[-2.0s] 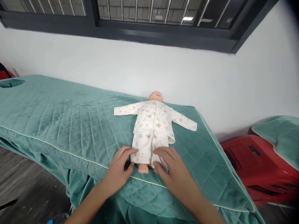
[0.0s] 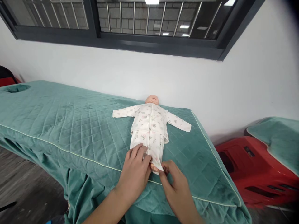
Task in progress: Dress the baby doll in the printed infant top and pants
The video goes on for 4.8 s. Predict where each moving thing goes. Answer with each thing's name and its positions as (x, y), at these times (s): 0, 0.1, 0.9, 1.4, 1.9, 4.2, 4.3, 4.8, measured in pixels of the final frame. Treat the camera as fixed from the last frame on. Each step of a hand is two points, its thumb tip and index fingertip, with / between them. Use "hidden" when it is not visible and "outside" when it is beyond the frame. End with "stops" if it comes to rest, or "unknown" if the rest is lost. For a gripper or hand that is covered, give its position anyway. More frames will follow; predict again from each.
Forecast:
bundle of white baby clothes with teal print: hidden hidden hidden hidden hidden hidden (133, 215) (200, 160)
left hand: (148, 162)/(151, 160) (148, 163)/(151, 160) (144, 168)/(148, 166) (131, 157)/(134, 158) (144, 130)/(145, 128) unknown
right hand: (160, 168)/(158, 171) (160, 168)/(158, 171) (162, 174)/(159, 173) (167, 169)/(166, 163) (155, 131)/(154, 127) unknown

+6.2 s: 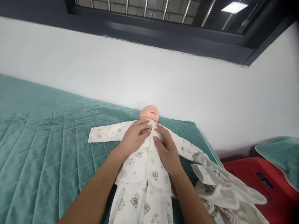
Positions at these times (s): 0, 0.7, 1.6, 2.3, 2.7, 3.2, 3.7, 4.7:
printed long-sleeved infant top: (148, 151) (148, 154) (147, 154) (147, 153) (140, 155) (139, 159) (139, 158) (118, 143)
left hand: (149, 130)/(154, 130) (151, 137)/(153, 137) (148, 156)/(151, 156) (149, 157)/(158, 149) (149, 145)/(149, 144) (146, 136)/(146, 139) (149, 137)/(152, 134) (112, 122)/(114, 122)
right hand: (156, 137)/(155, 129) (156, 145)/(155, 138) (152, 153)/(156, 144) (153, 147)/(156, 147) (169, 140)/(171, 141) (162, 141)/(164, 141) (172, 143)/(171, 135) (172, 140)/(171, 132)

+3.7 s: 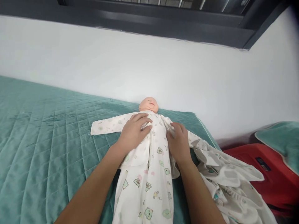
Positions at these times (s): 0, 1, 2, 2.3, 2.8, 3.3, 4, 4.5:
baby doll with white cloth body: (149, 147) (149, 147) (148, 142) (149, 142) (157, 143) (154, 142) stops
printed long-sleeved infant top: (140, 146) (120, 134) (122, 140) (122, 141) (126, 138) (125, 140) (123, 146) (183, 148)
left hand: (149, 126)/(152, 123) (113, 115)/(115, 114) (117, 118)/(119, 115) (117, 118)/(118, 115) (109, 120)/(114, 117) (114, 121)/(117, 112) (126, 120)/(130, 118) (172, 125)/(167, 126)
right hand: (172, 131)/(171, 124) (172, 129)/(171, 121) (122, 119)/(122, 118) (119, 122)/(120, 119) (128, 117)/(126, 114) (120, 119)/(120, 114) (170, 123)/(172, 119) (178, 127)/(174, 121)

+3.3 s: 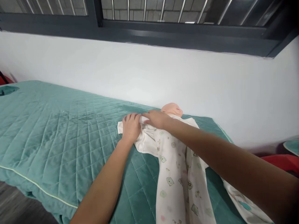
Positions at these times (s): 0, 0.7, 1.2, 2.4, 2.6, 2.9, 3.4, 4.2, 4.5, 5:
baby doll with white cloth body: (178, 144) (177, 143) (177, 143) (169, 143) (168, 143) (167, 140) (169, 142) (177, 140) stops
printed long-sleeved infant top: (149, 141) (151, 146) (208, 151) (207, 151) (206, 151) (204, 148) (206, 149) (211, 152) stops
left hand: (139, 123)/(141, 115) (153, 123)/(156, 121) (195, 129)/(189, 130) unknown
right hand: (145, 122)/(144, 118) (191, 128)/(191, 124) (199, 131)/(194, 126) (204, 130)/(201, 133) (206, 131)/(203, 133) (209, 128)/(203, 131) unknown

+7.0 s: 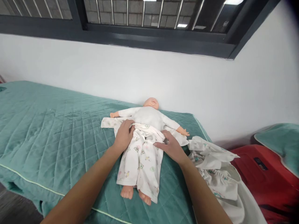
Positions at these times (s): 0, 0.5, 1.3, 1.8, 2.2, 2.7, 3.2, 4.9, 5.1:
printed infant pants: (142, 161) (142, 166) (139, 167) (137, 166) (139, 168) (138, 169) (136, 197) hidden hidden
left hand: (133, 126)/(135, 124) (125, 151)/(129, 148) (124, 159)/(127, 158) (128, 165)/(129, 152) (129, 214)/(131, 169) (123, 185)/(125, 169) outside unknown
right hand: (155, 142)/(157, 137) (159, 142)/(164, 146) (151, 162)/(154, 162) (138, 200)/(143, 187) (136, 197)/(142, 182) (138, 191)/(148, 184) (142, 222)/(149, 206) unknown

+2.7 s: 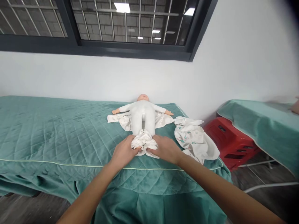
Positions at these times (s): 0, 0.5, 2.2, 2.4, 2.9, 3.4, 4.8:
baby doll with white cloth body: (143, 113) (143, 113) (143, 113) (143, 113) (143, 113) (144, 112) (83, 106)
printed long-sleeved infant top: (161, 119) (161, 119) (161, 119) (161, 119) (161, 119) (161, 119) (145, 121)
printed infant pants: (144, 143) (148, 156) (174, 173) (155, 129) (113, 128) stops
left hand: (139, 147)/(137, 140) (141, 161)/(145, 154) unknown
right hand: (149, 148)/(154, 144) (156, 156)/(157, 150) (240, 92)/(254, 122) (195, 100)/(190, 107) (136, 108)/(131, 103) (143, 98)/(150, 99) (138, 113)/(140, 113)

